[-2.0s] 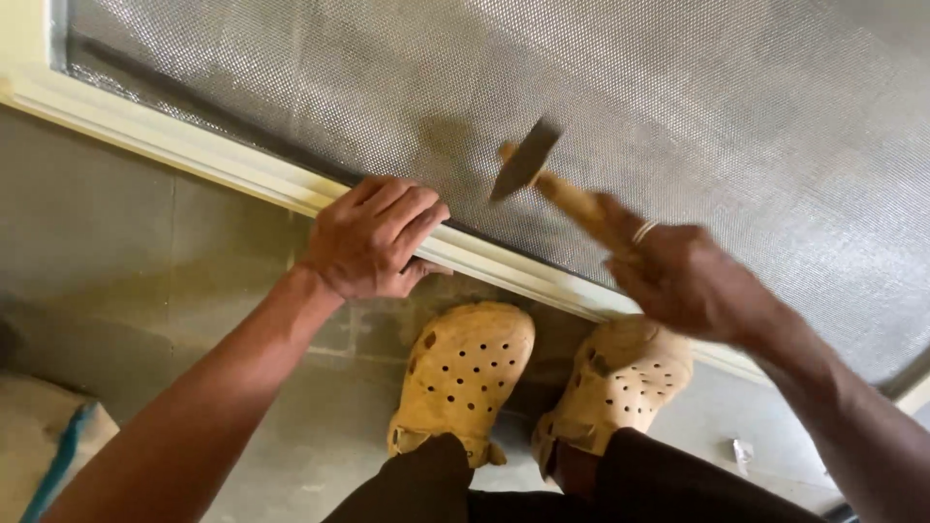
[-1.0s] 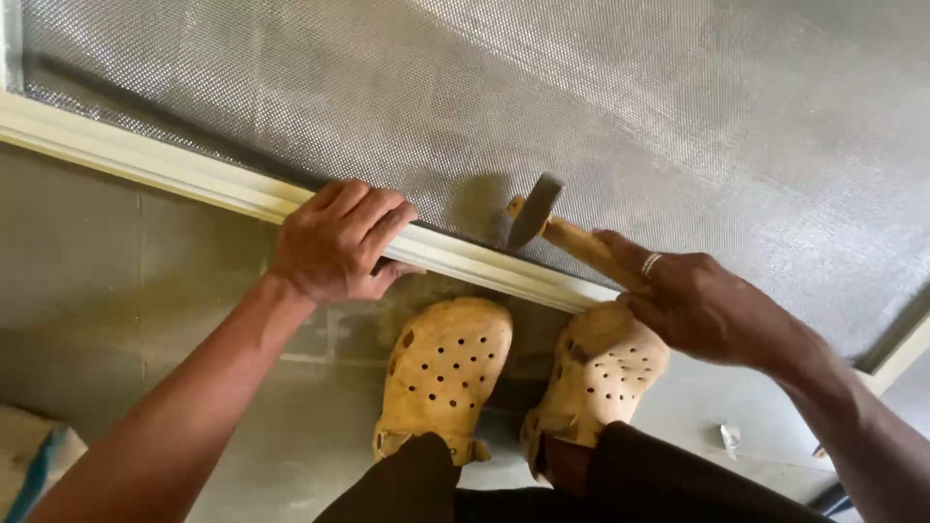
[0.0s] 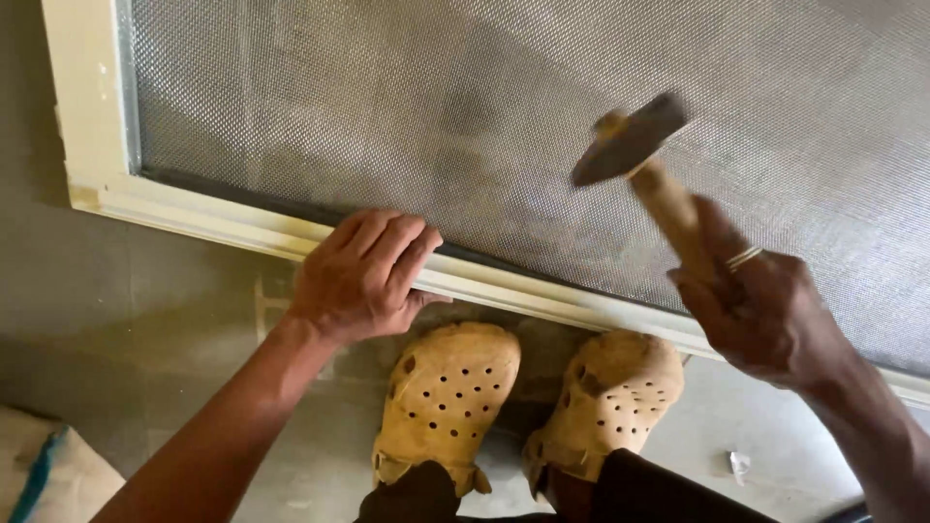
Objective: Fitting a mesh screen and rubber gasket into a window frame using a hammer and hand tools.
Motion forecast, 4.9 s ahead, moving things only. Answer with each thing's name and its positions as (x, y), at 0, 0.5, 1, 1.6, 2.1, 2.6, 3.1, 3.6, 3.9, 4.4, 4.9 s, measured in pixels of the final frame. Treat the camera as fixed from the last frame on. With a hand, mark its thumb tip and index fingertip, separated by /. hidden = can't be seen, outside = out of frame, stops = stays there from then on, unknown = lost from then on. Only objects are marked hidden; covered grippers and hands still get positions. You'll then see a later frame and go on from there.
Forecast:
wooden-handled hammer: (661, 196) (563, 253) (569, 244) (541, 232) (541, 192) (484, 242) (496, 214) (571, 238) (611, 246) (653, 294) (588, 262)
cream window frame with mesh screen: (523, 138) (525, 139) (537, 136) (546, 149) (516, 151) (505, 134) (507, 119) (542, 116) (564, 121) (612, 117) (649, 124)
black rubber gasket strip: (312, 214) (309, 210) (319, 225) (388, 241) (383, 241) (381, 245) (377, 247) (385, 250) (390, 249) (391, 261) (435, 271)
left hand: (448, 288)/(431, 231) (439, 291)/(429, 235) (451, 295)/(429, 239) (404, 298)/(372, 229) (385, 283)/(355, 222) (389, 280)/(353, 225) (381, 286)/(349, 227) (380, 286)/(350, 229) (382, 283)/(353, 230) (377, 291)/(354, 237) (442, 319)/(417, 250)
right hand: (666, 277)/(671, 206) (620, 299)/(604, 234) (620, 299)/(609, 233) (583, 306)/(568, 233) (566, 269)/(564, 204) (539, 298)/(517, 229) (542, 273)/(527, 200) (619, 288)/(605, 225) (648, 308)/(634, 240) (696, 359)/(683, 284) (623, 337)/(616, 254)

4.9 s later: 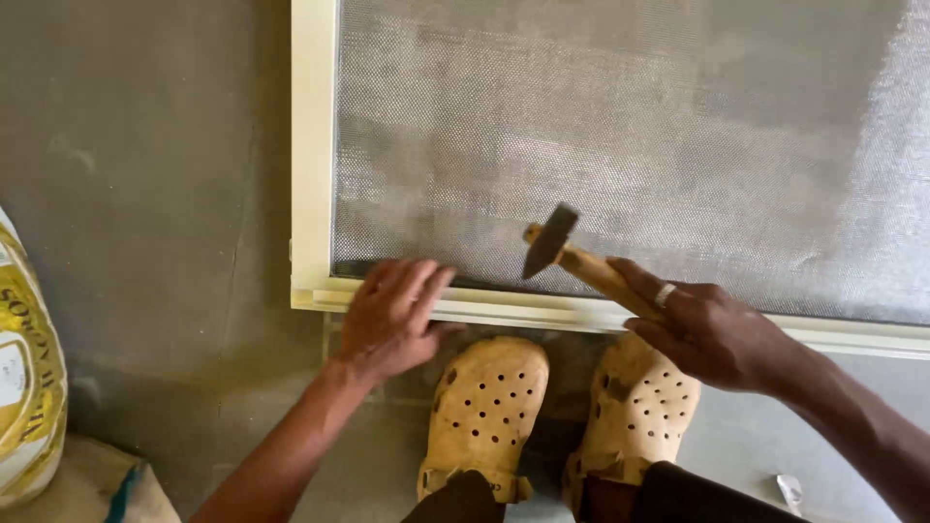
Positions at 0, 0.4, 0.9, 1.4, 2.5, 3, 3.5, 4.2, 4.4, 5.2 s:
wooden-handled hammer: (590, 270) (559, 240) (539, 211) (506, 263) (618, 260) (628, 281) (472, 262) (476, 197) (459, 257) (444, 242)
cream window frame with mesh screen: (618, 157) (588, 162) (594, 137) (603, 115) (609, 149) (614, 151) (573, 143) (554, 144) (553, 146) (567, 111)
black rubber gasket strip: (465, 288) (444, 283) (448, 287) (437, 281) (442, 293) (441, 289) (393, 275) (394, 284) (391, 288) hidden
left hand: (473, 329)/(450, 270) (441, 314)/(415, 272) (422, 319)/(415, 274) (441, 315)/(417, 273) (439, 317)/(415, 279) (439, 315)/(416, 278) (388, 318)/(364, 269) (388, 316)/(364, 272) (388, 316)/(366, 274) (382, 323)/(356, 279)
right hand: (629, 328)/(613, 263) (606, 292)/(578, 232) (574, 274)/(570, 239) (561, 298)/(537, 256) (660, 310)/(642, 270) (676, 328)/(657, 285) (520, 301)/(499, 246) (514, 256)/(509, 223) (506, 284)/(483, 241) (487, 298)/(470, 237)

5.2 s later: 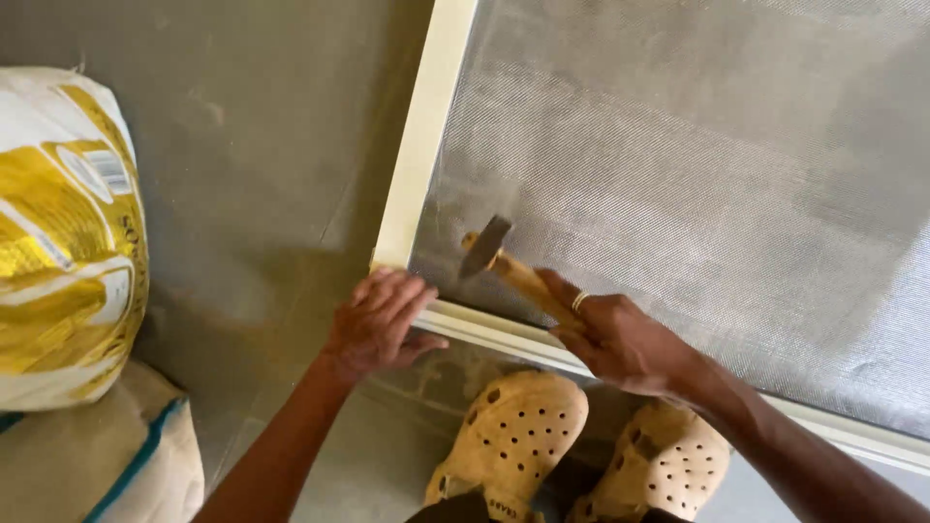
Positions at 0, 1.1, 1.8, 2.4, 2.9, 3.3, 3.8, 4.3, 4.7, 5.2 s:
wooden-handled hammer: (520, 278) (477, 293) (552, 306) (567, 319) (574, 305) (596, 292) (605, 327) (631, 328) (745, 366) (626, 280)
cream window frame with mesh screen: (676, 189) (641, 203) (651, 217) (664, 221) (661, 224) (650, 235) (664, 235) (673, 236) (703, 196) (732, 163)
left hand: (446, 340)/(429, 291) (334, 274)/(315, 243) (339, 274)/(323, 243) (338, 273)/(321, 244) (473, 316)/(447, 282) (490, 350)/(498, 315) (495, 355)/(499, 318) (507, 357)/(496, 316) (538, 317)/(523, 270) (481, 267)/(478, 223)
right hand: (552, 342)/(544, 277) (526, 335)/(506, 278) (601, 360)/(589, 308) (608, 375)/(598, 312) (602, 368)/(596, 306) (627, 343)/(611, 303) (644, 378)/(630, 319) (669, 377)/(655, 330) (754, 430)/(729, 374) (637, 340)/(649, 283)

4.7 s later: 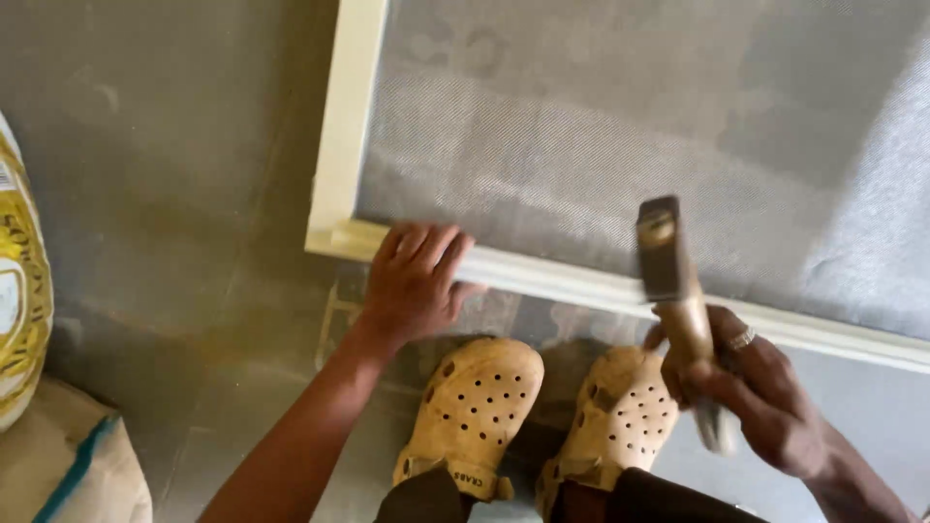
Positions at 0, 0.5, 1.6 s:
wooden-handled hammer: (680, 308) (563, 237) (605, 269)
cream window frame with mesh screen: (632, 148) (656, 113) (661, 126)
left hand: (486, 287)/(466, 240) (424, 241)/(416, 195) (503, 262)/(482, 206)
right hand: (691, 368)/(667, 318) (577, 295)/(586, 238) (613, 318)/(621, 267)

